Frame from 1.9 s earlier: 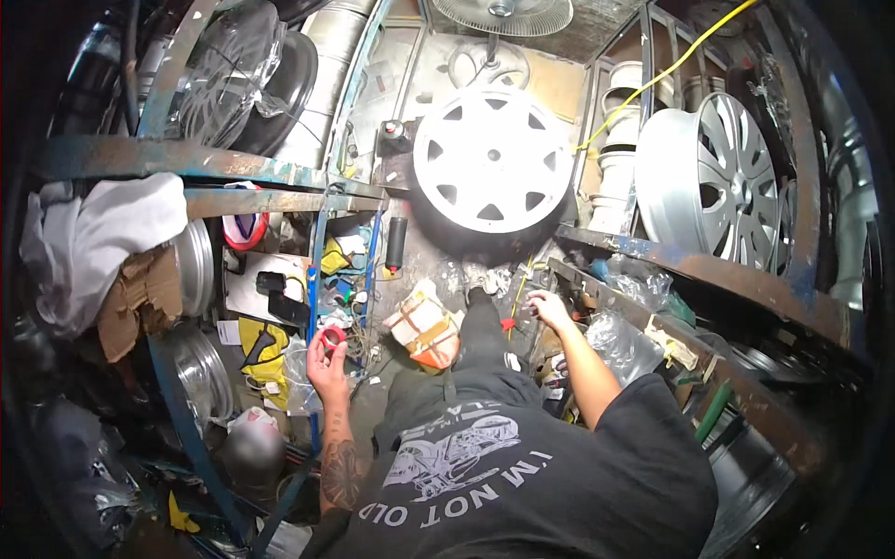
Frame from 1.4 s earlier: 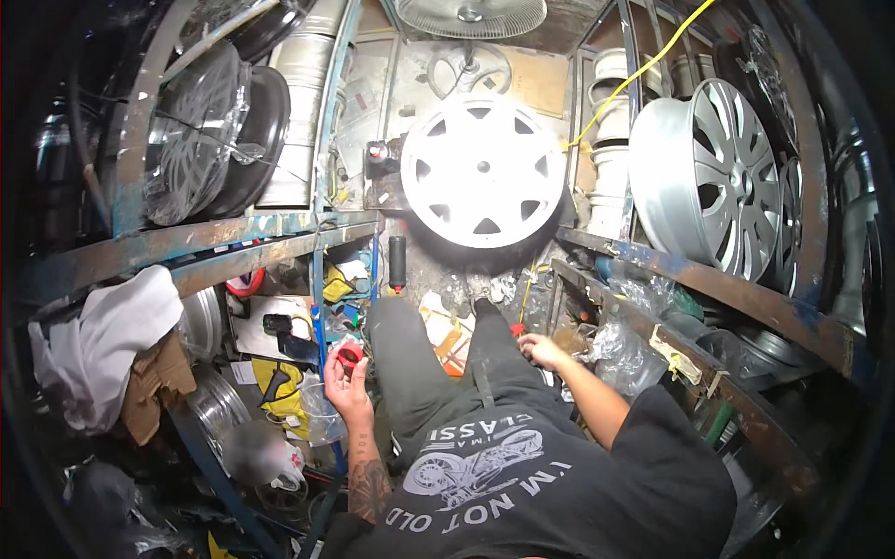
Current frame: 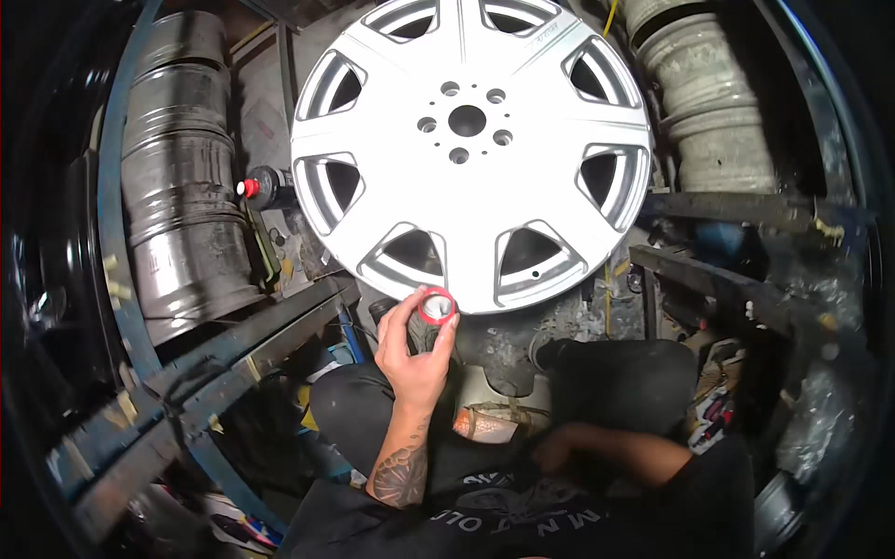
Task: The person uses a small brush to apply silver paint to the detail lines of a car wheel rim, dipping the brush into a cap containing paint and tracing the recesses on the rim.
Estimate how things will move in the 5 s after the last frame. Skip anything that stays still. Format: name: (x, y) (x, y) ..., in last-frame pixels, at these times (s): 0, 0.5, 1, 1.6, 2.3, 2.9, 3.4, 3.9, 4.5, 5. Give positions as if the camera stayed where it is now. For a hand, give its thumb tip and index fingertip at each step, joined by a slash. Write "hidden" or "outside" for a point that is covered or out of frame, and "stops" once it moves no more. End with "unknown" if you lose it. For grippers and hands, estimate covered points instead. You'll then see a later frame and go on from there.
red cap with silver paint: (438, 306) (463, 382) (488, 377) (472, 355) (437, 363) (445, 355) (441, 353) (445, 355) (438, 370) (428, 380)
thin black paintbrush: hidden hidden hidden (625, 356) (623, 357) (612, 374) hidden hidden (596, 436) (584, 443)
left hand: (450, 318)/(420, 293) (474, 390)/(445, 377) (492, 386)/(482, 362) (474, 369)/(460, 339) (444, 376)/(424, 348) (453, 367)/(436, 339) (447, 364)/(430, 339) (453, 365)/(434, 341) (443, 381)/(425, 356) (435, 392)/(417, 367)
right hand: (549, 476)/(550, 472) (537, 486)/(535, 480) (559, 458)/(561, 444) (618, 348)/(624, 353) (619, 357)/(621, 360) (613, 369)/(610, 367) (624, 355)/(626, 348) (628, 359)/(624, 350) (598, 456)/(608, 431) (580, 457)/(589, 436)

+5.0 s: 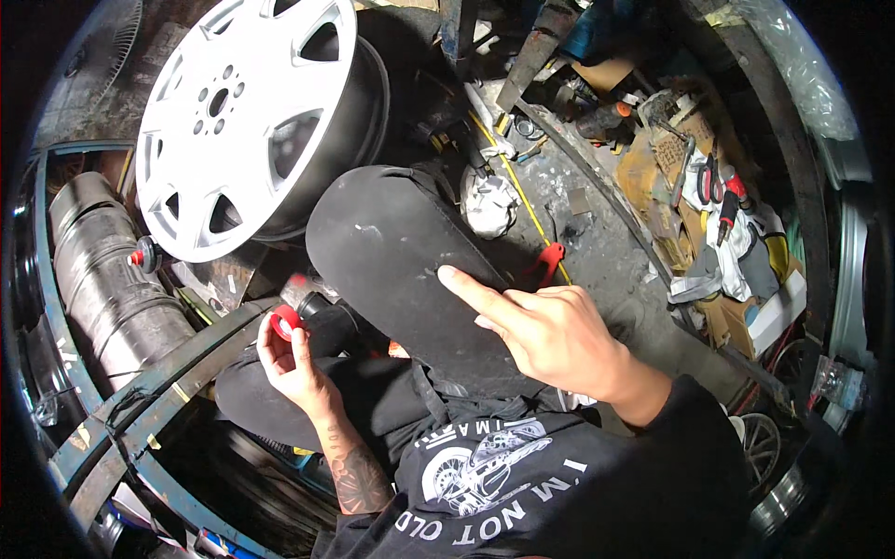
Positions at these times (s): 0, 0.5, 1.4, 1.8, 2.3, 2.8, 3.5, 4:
red cap with silver paint: (285, 321) (289, 319) (299, 318) (291, 321) (311, 314) (337, 317) (320, 316) (325, 295)
left hand: (293, 329)/(270, 314) (297, 327)/(275, 311) (310, 325)/(282, 310) (298, 329)/(275, 314) (332, 322)/(293, 307) (353, 327)/(312, 307) (343, 324)/(308, 303) (346, 311)/(303, 285)
right hand: (496, 321)/(459, 273) (544, 352)/(493, 297) (550, 357)/(487, 313) (511, 311)/(482, 268) (554, 334)/(510, 297) (551, 329)/(525, 276) (566, 337)/(521, 295) (595, 338)/(549, 290)

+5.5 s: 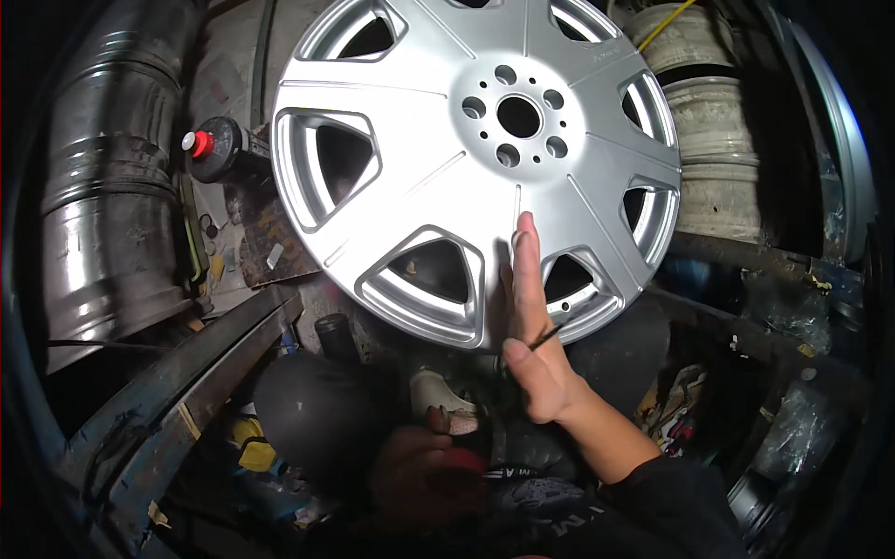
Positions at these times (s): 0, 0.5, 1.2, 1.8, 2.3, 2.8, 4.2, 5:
red cap with silver paint: (456, 475) (456, 475) (515, 501) (486, 446) (496, 452) (481, 462) (498, 471) (499, 473)
thin black paintbrush: (538, 342) (548, 316) (577, 369) (586, 417) (591, 449) (612, 516) (574, 493) (603, 492)
left hand: (493, 470)/(444, 447) (477, 478)/(446, 459) (515, 512)/(519, 488) (488, 462)/(473, 429) (497, 463)/(485, 441) (489, 476)/(463, 443) (498, 475)/(488, 460) (499, 479)/(488, 461)
right hand: (511, 342)/(520, 233) (521, 325)/(532, 225) (562, 373)/(541, 318) (663, 413)/(650, 380) (589, 464)/(608, 439) (619, 540)/(594, 525) (570, 494)/(558, 487) (598, 491)/(586, 483)

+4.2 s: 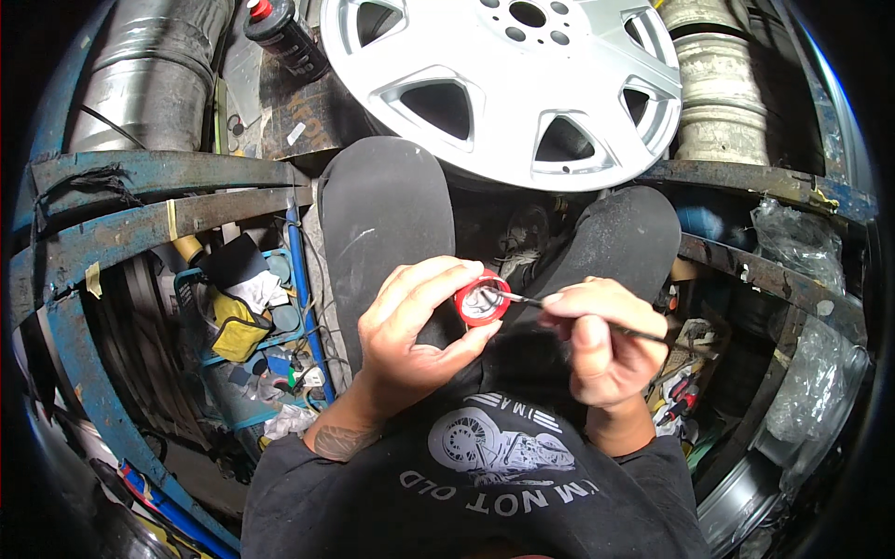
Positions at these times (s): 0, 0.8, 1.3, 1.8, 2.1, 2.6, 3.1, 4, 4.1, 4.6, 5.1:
thin black paintbrush: (576, 313) (613, 323) (581, 376) (591, 349) (605, 333) (619, 325) (613, 337) (588, 372) (585, 333) (617, 312) (611, 332)
left hand: (482, 320)/(471, 269) (483, 324)/(471, 273) (493, 331)/(486, 277) (494, 326)/(491, 279) (491, 325)/(485, 277) stops
right hand: (570, 312)/(554, 301) (607, 324)/(591, 302) (546, 349)/(533, 336) (555, 341)/(541, 322) (582, 328)/(571, 315) (619, 324)/(599, 306) (608, 343)/(591, 322) (564, 349)/(548, 327) (579, 338)/(566, 319) (615, 304)/(594, 294) (608, 334)/(587, 316)

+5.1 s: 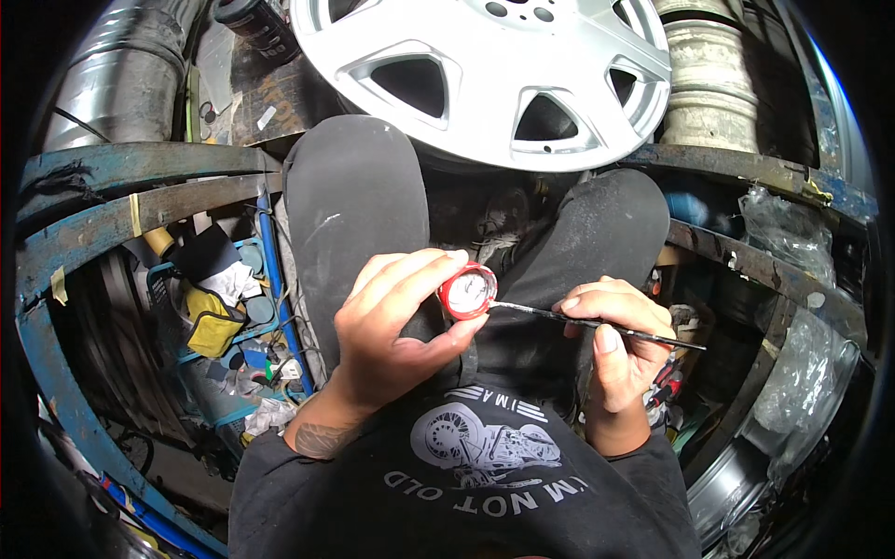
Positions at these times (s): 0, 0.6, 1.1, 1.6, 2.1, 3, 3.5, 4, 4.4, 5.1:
red cap with silver paint: (467, 291) (472, 309) (358, 343) (263, 128) (288, 104) (293, 98) (292, 94) (334, 82) (333, 80) (324, 78)
thin black paintbrush: (598, 324) (609, 329) (601, 257) outside (438, 8) (427, 10) (425, 10) (407, 20) (407, 19) (423, 8)
left hand: (467, 312)/(458, 260) (468, 327)/(459, 282) (389, 355)/(318, 307) (285, 145)/(243, 114) (321, 131)/(266, 77) (321, 125)/(276, 73) (320, 118)/(275, 70) (336, 110)/(314, 65) (340, 104)/(314, 63) (336, 95)/(311, 65)
right hand: (596, 326)/(572, 307) (624, 333)/(590, 316) (648, 252)/(598, 238) outside/(454, 7) (417, 13)/(425, 21) (407, 16)/(417, 24) (406, 15)/(416, 24) (400, 26)/(398, 29) (395, 27)/(397, 32) (410, 15)/(413, 22)

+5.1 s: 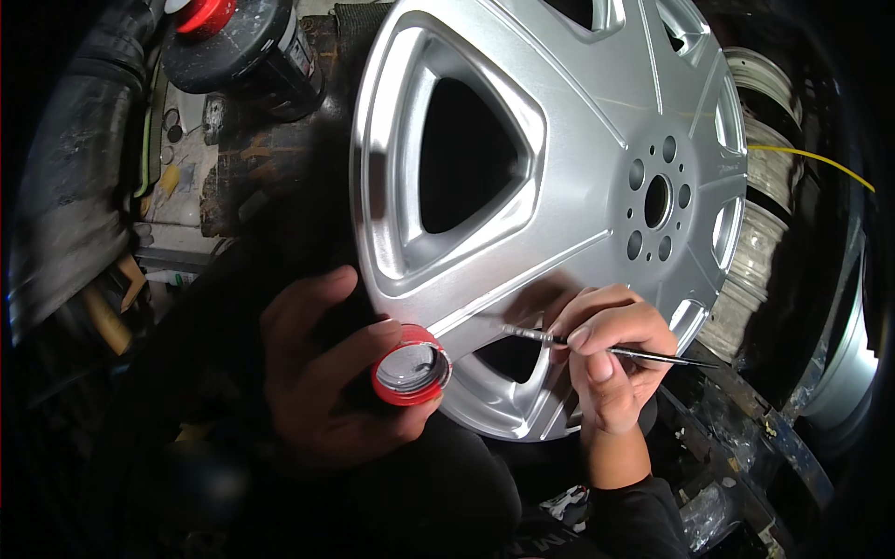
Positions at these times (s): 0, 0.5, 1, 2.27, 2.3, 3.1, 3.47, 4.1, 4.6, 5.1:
red cap with silver paint: (410, 366) (405, 370) (400, 375) (393, 378) (393, 378) (389, 378) (372, 381) (350, 382) (342, 524) (313, 488)
thin black paintbrush: (607, 349) (601, 325) (600, 323) (605, 326) (605, 327) (602, 323) (651, 324) (622, 348) (328, 408) (283, 373)
left hand: (430, 406)/(382, 322) (423, 414)/(431, 363) (423, 406)/(389, 339) (428, 411)/(377, 335) (429, 411)/(378, 335) (422, 410)/(374, 335) (404, 416)/(389, 370) (384, 419)/(367, 394) (362, 554)/(309, 500) (350, 512)/(276, 457)
right hand: (588, 367)/(577, 343) (576, 329)/(564, 306) (580, 326)/(568, 305) (575, 327)/(560, 306) (575, 327)/(560, 307) (574, 328)/(562, 305) (701, 319)/(639, 318) (551, 353)/(554, 331) (425, 471)/(404, 467) (538, 349)/(499, 333)

